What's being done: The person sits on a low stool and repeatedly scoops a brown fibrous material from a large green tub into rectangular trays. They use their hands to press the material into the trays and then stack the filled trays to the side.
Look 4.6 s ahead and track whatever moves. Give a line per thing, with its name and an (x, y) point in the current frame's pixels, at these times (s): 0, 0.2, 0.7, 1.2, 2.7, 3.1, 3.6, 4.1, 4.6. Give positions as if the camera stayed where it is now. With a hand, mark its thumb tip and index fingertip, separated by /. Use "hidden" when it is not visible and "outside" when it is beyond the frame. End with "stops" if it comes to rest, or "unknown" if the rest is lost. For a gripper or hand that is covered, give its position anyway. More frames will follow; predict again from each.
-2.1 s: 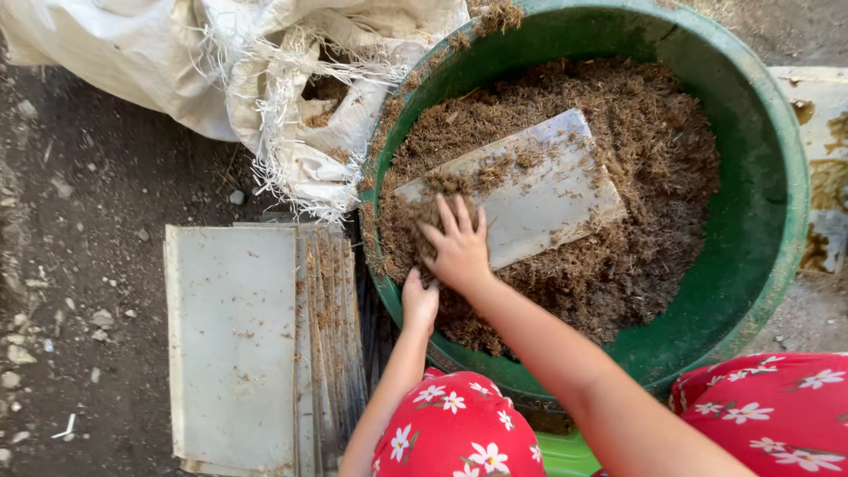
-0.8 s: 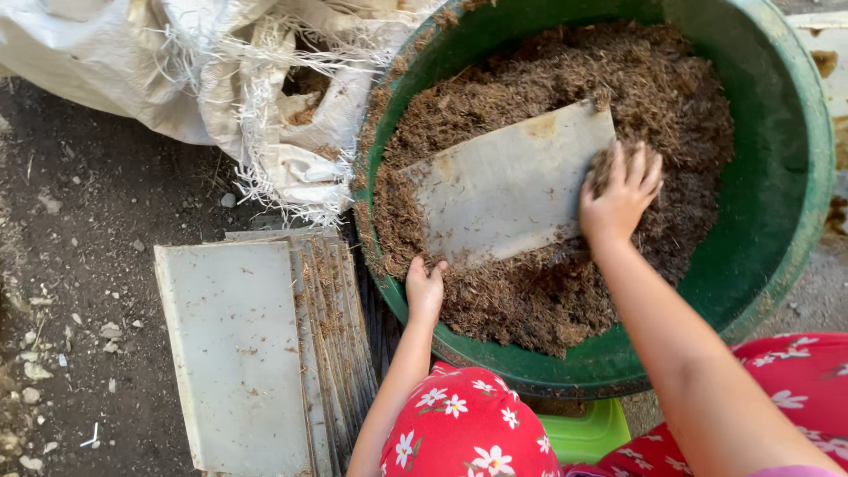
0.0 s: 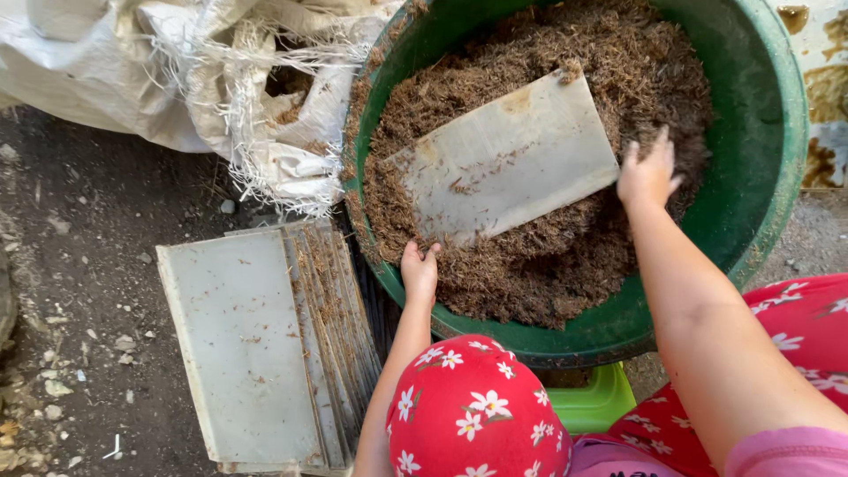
handful of brown fibrous material: hidden hidden hidden (503, 229) (545, 77) (429, 155) (628, 177) (568, 176) (507, 175)
left hand: (438, 245)/(432, 238) (441, 241)/(434, 240) (445, 229)/(437, 223) (454, 239)/(452, 231) (458, 249)/(451, 258) (455, 248)/(448, 251) (447, 234)/(432, 235) (441, 229)/(431, 228) (447, 238)/(443, 222)
right hand: (628, 144)/(665, 125) (604, 215)/(634, 183) (521, 320)/(535, 263) (515, 263)/(522, 201) (537, 103)/(547, 66) (427, 174)/(399, 149) (590, 167)/(624, 139) (504, 307)/(521, 264) (516, 181)/(535, 143)

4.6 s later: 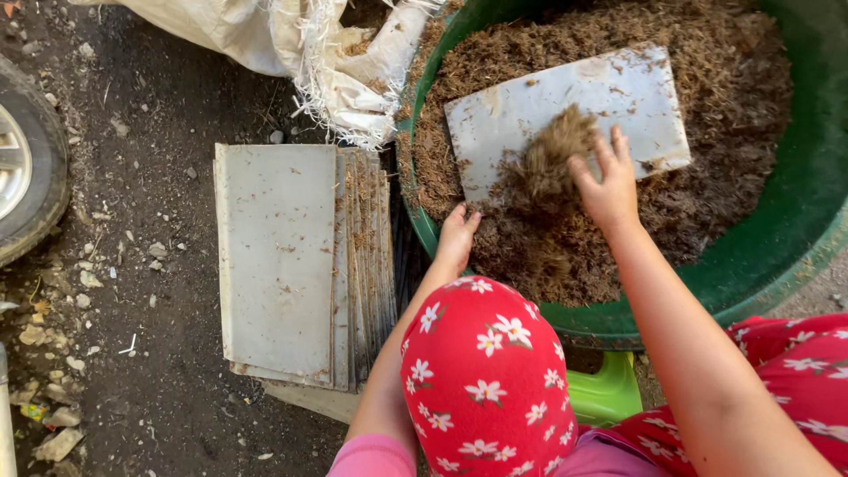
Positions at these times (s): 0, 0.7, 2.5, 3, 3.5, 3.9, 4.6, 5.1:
translucent grey rectangular plastic sheet: (567, 126) (564, 139) (503, 194) (514, 194) (526, 193) (531, 224) (546, 190) (550, 150)
handful of brown fibrous material: (559, 152) (658, 86) hidden hidden hidden hidden hidden (631, 214)
left hand: (483, 208)/(483, 193) (480, 226)/(482, 217) (475, 175)/(470, 169) unknown
right hand: (568, 159)/(595, 125) (640, 119)/(655, 74) (546, 303)/(574, 246) (557, 300)/(591, 243) (549, 298)/(597, 242) (578, 303)/(606, 251) (602, 292)/(615, 248) (609, 237)/(647, 189)

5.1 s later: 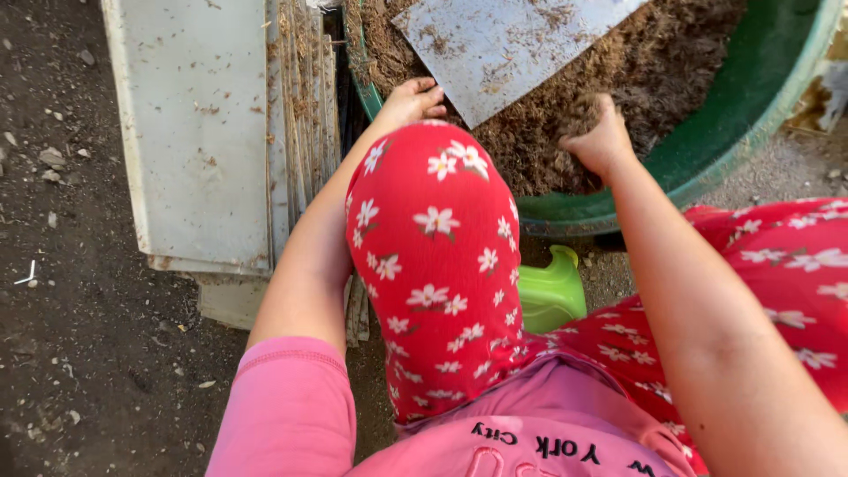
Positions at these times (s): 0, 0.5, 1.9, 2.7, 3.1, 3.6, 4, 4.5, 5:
translucent grey rectangular plastic sheet: (510, 37) outside (516, 26) (524, 22) (526, 9) (547, 20) (547, 32) (537, 37) (530, 19)
handful of brown fibrous material: (583, 122) (484, 59) outside (592, 118) (507, 59) outside outside (582, 49) (439, 22)
left hand: (449, 81)/(443, 75) (461, 109)/(451, 99) (444, 110)/(431, 106) (444, 115)/(446, 107) (466, 116)/(453, 105) (468, 124)/(457, 138) (470, 124)/(463, 133) (459, 136)/(445, 153) (442, 134)/(434, 143)
right hand: (561, 145)/(600, 96) (458, 98)/(467, 58) outside (574, 116)/(592, 107) (499, 96)/(509, 53) (444, 24)/(440, 0) outside (536, 70)/(534, 32) (424, 39)/outside

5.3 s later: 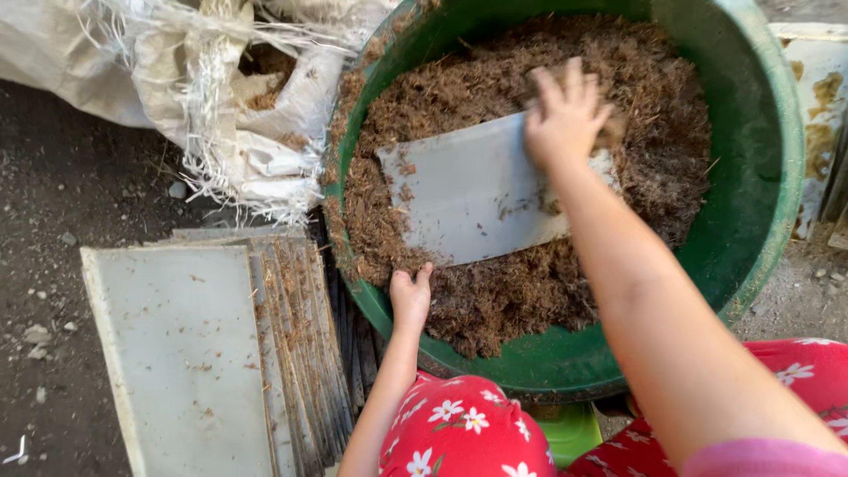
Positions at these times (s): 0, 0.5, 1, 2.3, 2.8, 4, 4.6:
translucent grey rectangular plastic sheet: (493, 188) (524, 202) (480, 159) (489, 145) (493, 138) (493, 154) (489, 163)
handful of brown fibrous material: (576, 106) (639, 181) (597, 137) (515, 257) (469, 194) hidden hidden
left hand: (430, 265)/(414, 283) (431, 254)/(419, 274) (434, 246)/(427, 259) (428, 233)/(432, 246) (432, 237)/(430, 233) (427, 265)/(424, 262) (429, 263)/(417, 278)
right hand: (533, 109)/(538, 73) (607, 182)/(624, 164) (567, 155)/(567, 132) (500, 270)/(540, 248) (455, 232)/(466, 193) (421, 262)/(397, 238) (463, 182)/(468, 140)

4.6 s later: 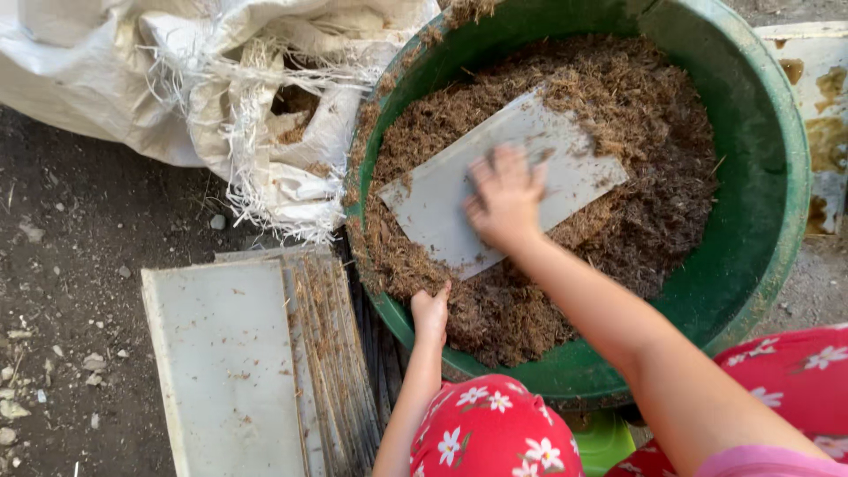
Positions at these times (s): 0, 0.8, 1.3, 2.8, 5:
translucent grey rectangular plastic sheet: (501, 182) (517, 189) (558, 129) (642, 125) outside
left hand: (450, 281)/(440, 296) (448, 266)/(438, 286) (448, 228)/(431, 212) (440, 192)/(405, 180) (393, 450)/(387, 448)
right hand: (477, 200)/(479, 161) (617, 144)/(623, 144) (675, 26)/(698, 11) outside (761, 91)/(739, 41)

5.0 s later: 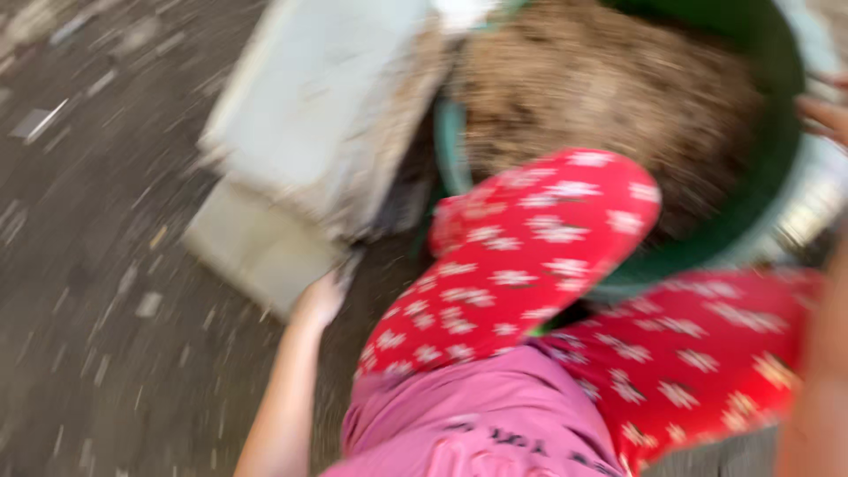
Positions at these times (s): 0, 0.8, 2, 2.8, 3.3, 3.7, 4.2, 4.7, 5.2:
translucent grey rectangular plastic sheet: (262, 245) hidden hidden (286, 216) stops
rectangular plastic sheet with brown stains: (846, 159) (846, 159) (836, 227) outside (846, 36) (594, 102) stops
left hand: (344, 277)/(336, 277) (418, 130)/(433, 106) (392, 160)/(397, 124) (442, 164)/(461, 113) (473, 147)/(486, 116) (472, 139)/(466, 99) (467, 149)/(462, 110) (472, 149)/(465, 110) (500, 145)/(476, 106)
right hand: (808, 126)/(815, 91) (728, 316)/(733, 310) (694, 274)/(680, 276) outside outside (694, 146)/(691, 150) (599, 245)/(628, 247) (465, 237)/(524, 229) (516, 251)/(536, 229)

